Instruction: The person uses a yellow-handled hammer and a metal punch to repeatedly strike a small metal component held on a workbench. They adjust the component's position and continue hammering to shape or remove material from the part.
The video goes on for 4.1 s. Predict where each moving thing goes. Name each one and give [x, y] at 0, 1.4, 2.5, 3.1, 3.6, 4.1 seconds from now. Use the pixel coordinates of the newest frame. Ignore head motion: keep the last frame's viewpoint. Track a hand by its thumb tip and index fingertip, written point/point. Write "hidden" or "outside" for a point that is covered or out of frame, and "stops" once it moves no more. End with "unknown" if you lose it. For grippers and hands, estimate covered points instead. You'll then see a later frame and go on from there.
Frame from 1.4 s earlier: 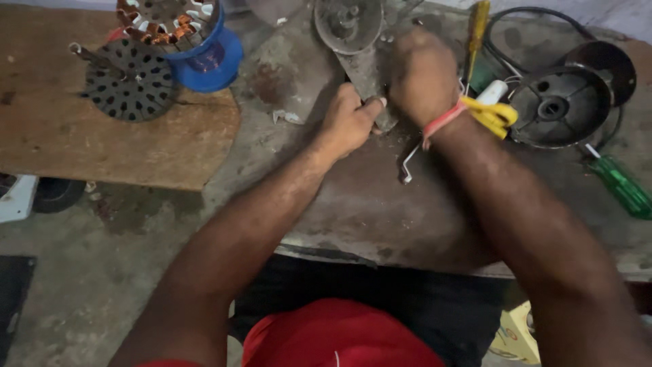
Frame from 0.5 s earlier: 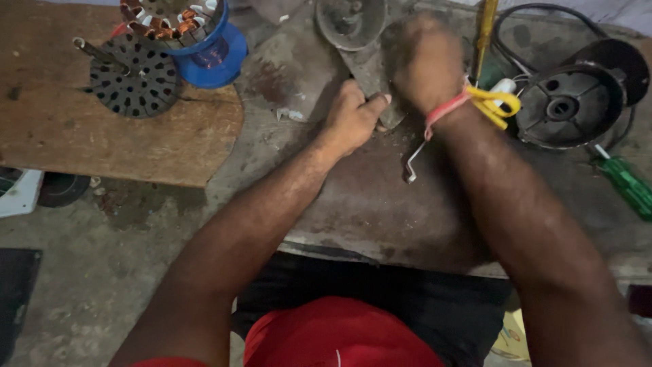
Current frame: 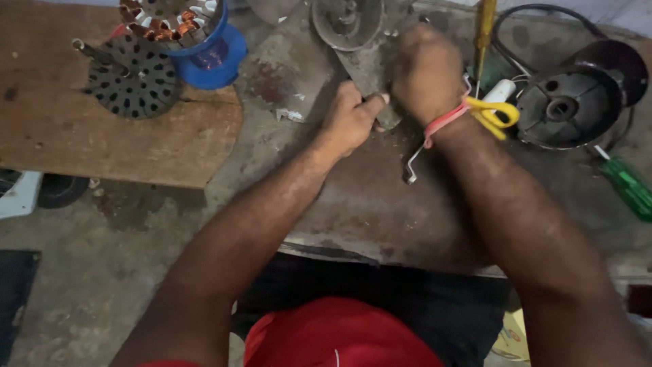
yellow-handled scissors: [478, 107] [479, 112] [497, 105] [497, 107] [510, 108] [501, 119]
left hand: [386, 96]/[386, 98] [386, 98]/[386, 97] [389, 99]/[378, 89] [391, 99]/[378, 91] [380, 92]/[372, 96] outside
right hand: [402, 60]/[405, 52] [398, 86]/[398, 77] [416, 78]/[420, 66] [417, 74]/[422, 54] [432, 75]/[433, 63] [428, 78]/[428, 54]

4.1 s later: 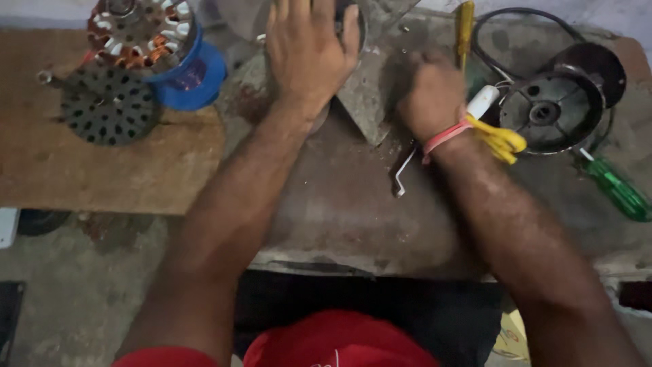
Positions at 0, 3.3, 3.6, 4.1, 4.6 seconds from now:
yellow-handled scissors: [479, 126] [472, 112] [499, 132] [436, 115] [436, 115]
yellow-handled screwdriver: [464, 45] [464, 45] [464, 45] [465, 32] [459, 24]
right hand: [405, 88]/[403, 65] [392, 96]/[393, 86] [405, 98]/[411, 92] [467, 44]/[476, 23] [450, 38]/[454, 27]

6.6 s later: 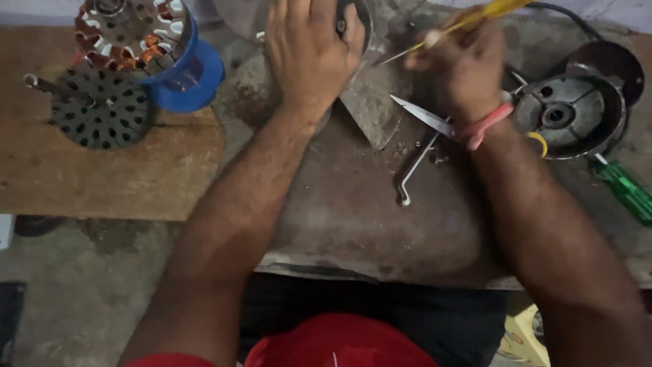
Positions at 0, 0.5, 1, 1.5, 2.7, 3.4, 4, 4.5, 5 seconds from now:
yellow-handled screwdriver: [458, 26] [463, 23] [451, 33] [447, 38] [457, 34] [438, 37] [444, 32] [453, 31] [398, 40]
right hand: [434, 35]/[447, 26] [433, 34]/[440, 27] [437, 34]/[445, 24] [434, 40]/[448, 27] [431, 50]/[445, 24] [413, 59]/[424, 32] [418, 56]/[430, 23] [422, 45]/[434, 21] [395, 74]/[402, 61]

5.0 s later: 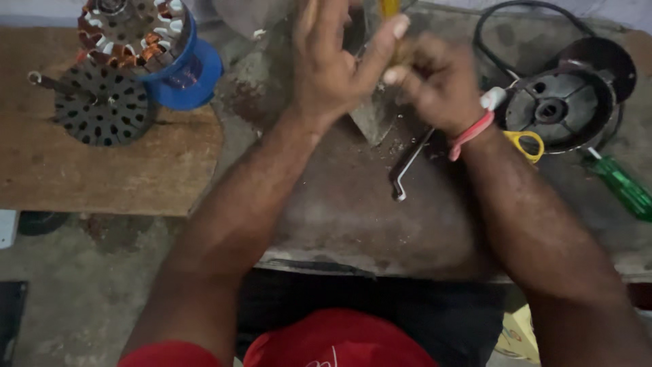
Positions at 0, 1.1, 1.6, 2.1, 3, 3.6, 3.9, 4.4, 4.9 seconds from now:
yellow-handled screwdriver: [392, 36] [346, 21] [337, 22] [380, 41] [372, 41] [364, 41] [363, 38] [339, 19] [371, 19]
right hand: [391, 70]/[397, 57] [404, 79]/[405, 57] [403, 79]/[403, 59] [403, 73]/[402, 55] [406, 72]/[407, 57] [410, 70]/[406, 59] [409, 70]/[406, 57] [411, 71]/[408, 58] [413, 70]/[411, 57]

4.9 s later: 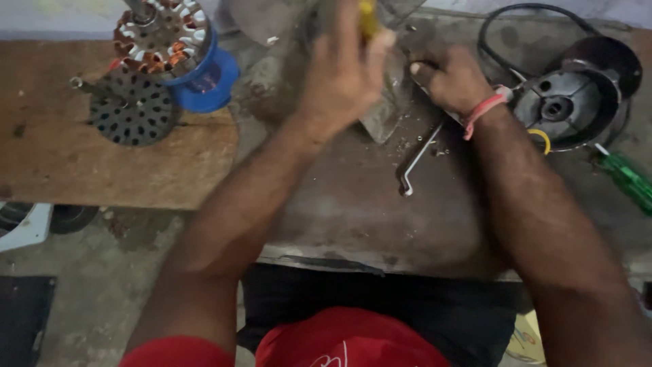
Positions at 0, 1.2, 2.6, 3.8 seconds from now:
left hand: [378, 34]/outside [393, 33]/outside [387, 27]/outside [383, 37]/[366, 2]

